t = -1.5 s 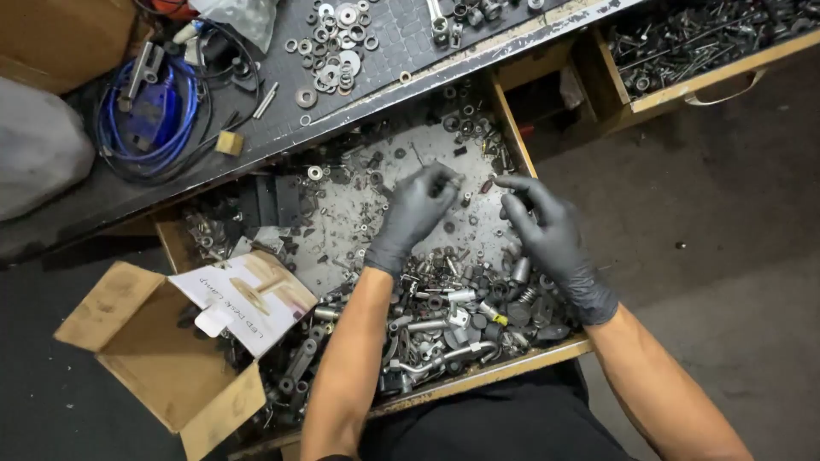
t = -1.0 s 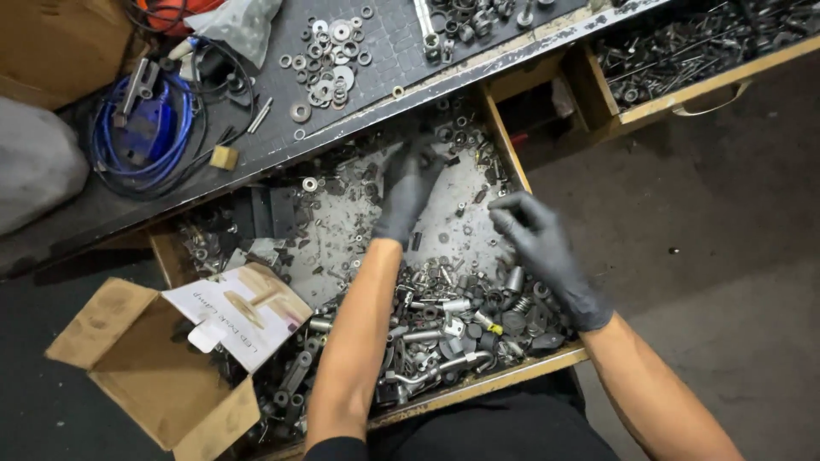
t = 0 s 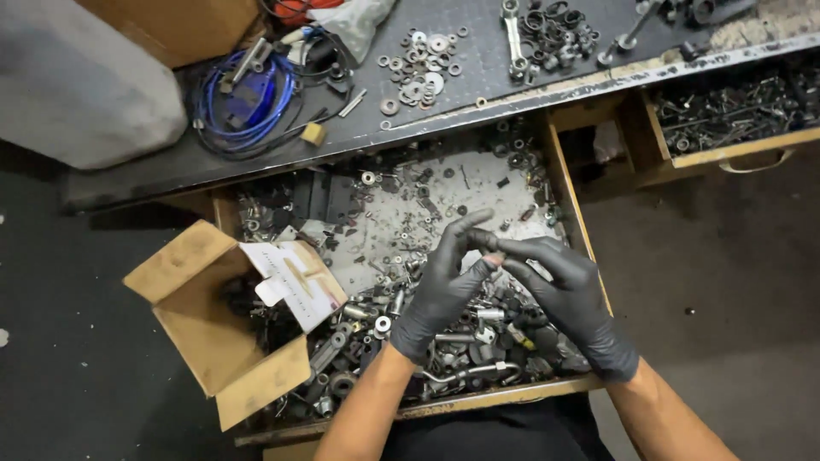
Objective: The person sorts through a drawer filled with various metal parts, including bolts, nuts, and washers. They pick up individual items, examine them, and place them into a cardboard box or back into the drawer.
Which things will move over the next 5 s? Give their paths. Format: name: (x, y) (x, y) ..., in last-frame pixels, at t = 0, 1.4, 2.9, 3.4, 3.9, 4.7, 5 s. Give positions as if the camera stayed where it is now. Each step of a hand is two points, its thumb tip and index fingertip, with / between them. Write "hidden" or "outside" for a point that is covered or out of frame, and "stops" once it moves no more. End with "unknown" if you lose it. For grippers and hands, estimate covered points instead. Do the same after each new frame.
thin metal ring: hidden hidden hidden (544, 279) (483, 264) (464, 270) (470, 273)
small dark metal nut: (495, 247) (533, 188) hidden hidden hidden hidden hidden
left hand: (501, 257)/(486, 209) (451, 336)/(450, 314) (511, 180)/(516, 164) (578, 285)/(572, 267) (498, 270)/(480, 253) (475, 269)/(464, 255) (483, 272)/(479, 257)
right hand: (501, 262)/(498, 245) (523, 195)/(525, 183) (535, 273)/(531, 273) (555, 282)/(571, 244) (571, 281)/(580, 251) (518, 288)/(503, 263) (508, 316)/(497, 277)

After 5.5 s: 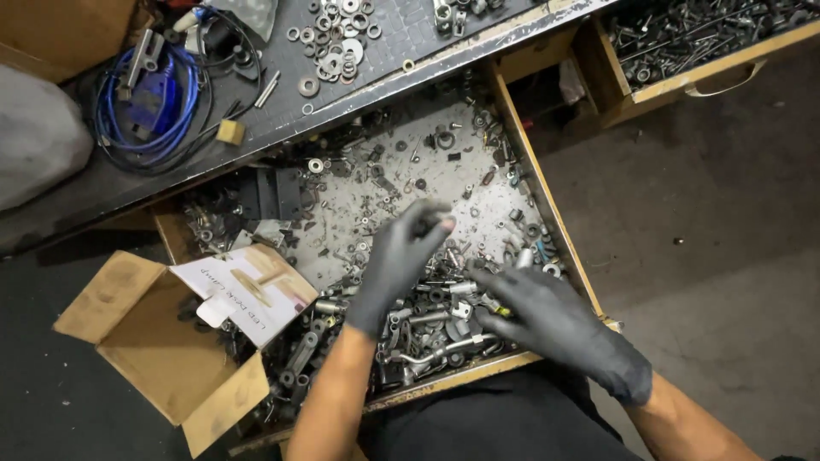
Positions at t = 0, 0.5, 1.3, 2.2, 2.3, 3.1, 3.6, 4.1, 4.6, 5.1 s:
left hand: (462, 227)/(457, 212) (521, 235)/(513, 194) (491, 159)/(487, 162) (454, 188)/(455, 181) (467, 171)/(473, 152) (454, 162)/(457, 145) (492, 183)/(488, 182) (495, 142)/(474, 99) (481, 145)/(483, 125) (554, 237)/(543, 175)
right hand: (480, 320)/(465, 276) (507, 310)/(507, 289) (507, 304)/(499, 288) (514, 295)/(502, 274) (516, 295)/(504, 275) (513, 293)/(502, 274) (514, 290)/(505, 273) (521, 290)/(504, 272) (522, 286)/(506, 270) (534, 280)/(521, 269)

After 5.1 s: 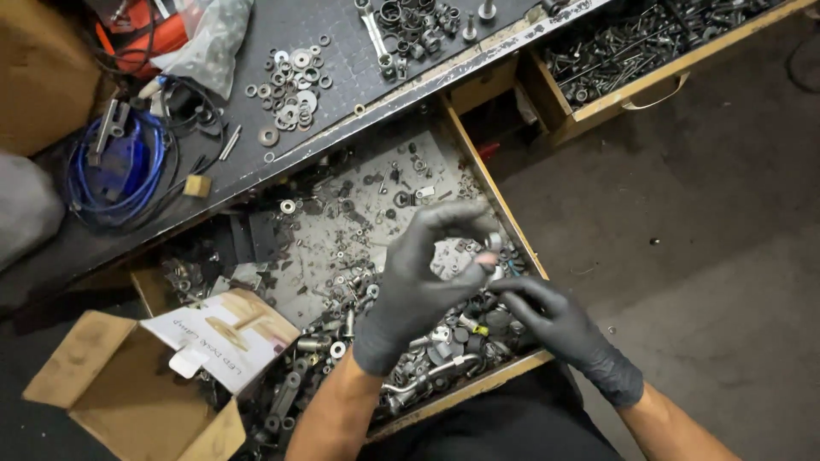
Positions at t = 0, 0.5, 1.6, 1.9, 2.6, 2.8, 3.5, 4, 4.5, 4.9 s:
long steel bolt: (487, 8) (487, 8) outside (477, 179) (443, 295) (446, 300) (457, 297) (460, 283) (466, 280) (476, 286)
large silver hex nut: (493, 241) (511, 303) (386, 222) (379, 250) (407, 306) (410, 312) (430, 303) (440, 279) (448, 275) (457, 283)
left hand: (500, 254)/(481, 199) (506, 314)/(486, 248) (372, 231)/(395, 203) (367, 263)/(388, 226) (425, 324)/(405, 279) (427, 329)/(410, 290) (445, 317)/(436, 284) (446, 300)/(431, 275) (457, 278)/(454, 261) (468, 295)/(454, 264)
right hand: (503, 295)/(489, 286) (505, 306)/(503, 278) outside (467, 174)/(447, 150) (447, 302)/(430, 297) (446, 307)/(423, 293) (453, 315)/(446, 291) (457, 298)/(448, 278) (467, 278)/(458, 280) (475, 269)/(487, 314)

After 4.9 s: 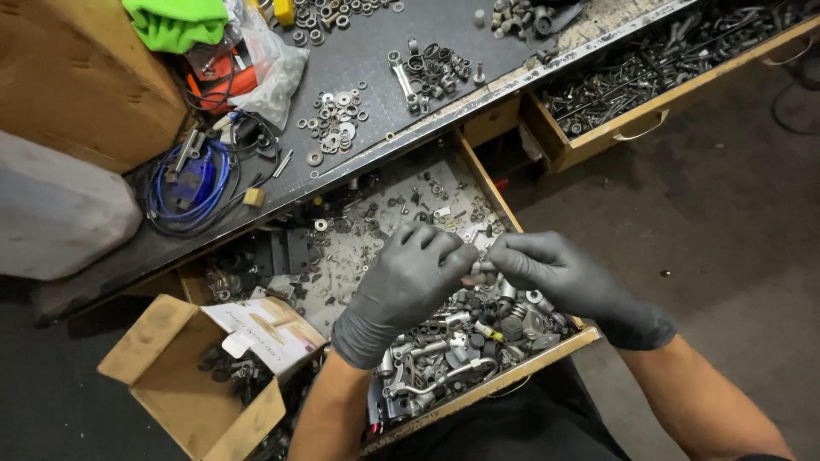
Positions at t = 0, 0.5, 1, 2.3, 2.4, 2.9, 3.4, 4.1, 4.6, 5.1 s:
long steel bolt: (492, 265) (500, 251) (556, 234) (504, 255) (501, 256) (503, 256) (500, 259) (481, 268) (468, 282) (469, 283)
large silver hex nut: (475, 266) (469, 251) hidden hidden hidden hidden hidden hidden hidden hidden
left hand: (485, 276)/(473, 250) (477, 261)/(494, 239) (474, 288)/(476, 262) (443, 216)/(438, 216) (448, 251)/(445, 252) (444, 183)/(438, 172) (449, 172)/(445, 167) (450, 265)/(460, 256) (448, 273)/(457, 268) (455, 296)/(440, 251)
right hand: (491, 245)/(501, 286) (499, 256)/(492, 239) (538, 228)/(532, 209) (502, 264)/(492, 251) (497, 264)/(488, 252) (502, 264)/(491, 252) (497, 267)/(489, 255) (489, 275)/(483, 262) (489, 282)/(475, 279) (475, 285)/(473, 287)

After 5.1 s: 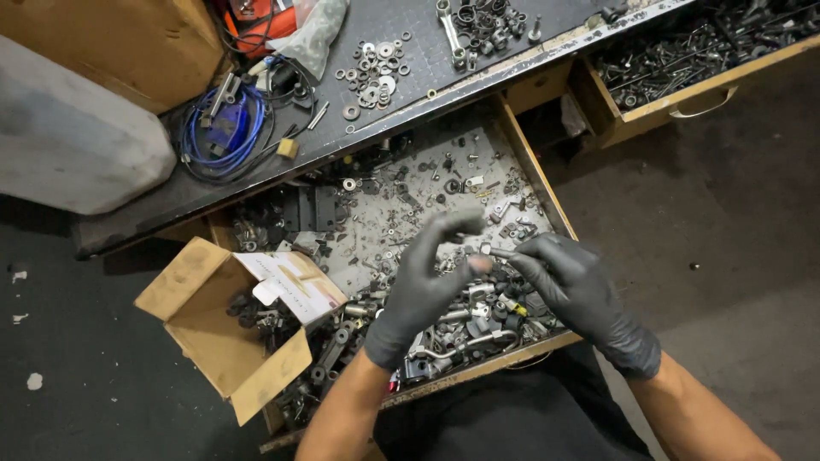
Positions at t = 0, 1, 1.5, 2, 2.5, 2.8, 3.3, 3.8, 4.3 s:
long steel bolt: (505, 254) (506, 257) (509, 258) (507, 247) (508, 248) (512, 239) (532, 230) (524, 242) (536, 240)
silver hex nut: (486, 248) (490, 256) (496, 255) (497, 241) (498, 243) (499, 235) (456, 219) (498, 234) (507, 240)
left hand: (494, 263)/(480, 217) (489, 257)/(503, 244) (498, 257)/(491, 257) (489, 242)/(506, 231) (489, 230)/(509, 228) (499, 233)/(514, 232) (458, 226)/(461, 178) (490, 239)/(497, 193) (500, 240)/(511, 237)
right hand: (512, 256)/(509, 258) (516, 252)/(506, 261) (513, 260)/(509, 264) (507, 250)/(507, 251) (503, 256)/(509, 257) (504, 245)/(504, 236) (523, 235)/(522, 216) (494, 244)/(492, 218) (498, 244)/(499, 213)

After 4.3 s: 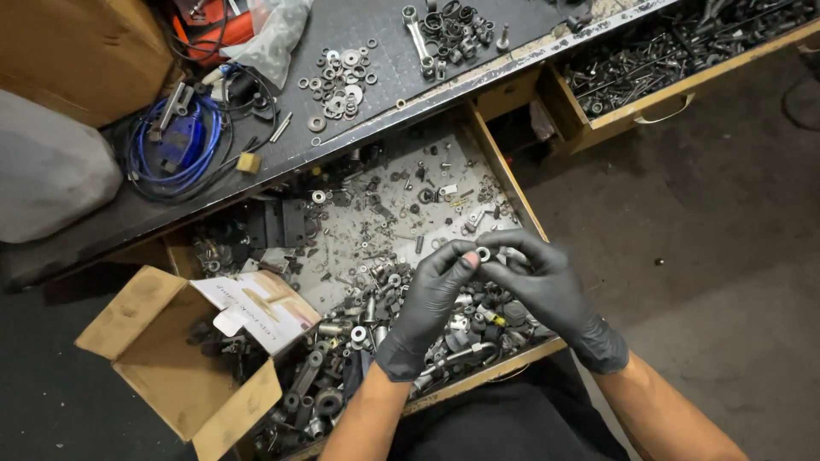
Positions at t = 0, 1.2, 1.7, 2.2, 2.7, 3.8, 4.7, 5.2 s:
long steel bolt: (511, 255) (498, 262) (497, 269) (490, 266) (500, 274) (538, 227) (525, 239) (545, 241)
silver hex nut: (482, 255) (475, 254) (472, 262) (476, 267) (485, 276) hidden hidden hidden
left hand: (475, 254)/(485, 250) (473, 254)/(478, 239) (472, 264)/(474, 254) (477, 272)/(479, 251) (488, 290)/(493, 261) (453, 283)/(467, 269) (484, 296)/(478, 286) (486, 273)/(481, 272)
right hand: (473, 260)/(472, 228) (494, 268)/(495, 260) (490, 275)/(483, 263) (493, 261)/(490, 267) (505, 263)/(498, 289) (545, 230)/(537, 239) (527, 240)/(523, 241) (546, 251)/(539, 236)

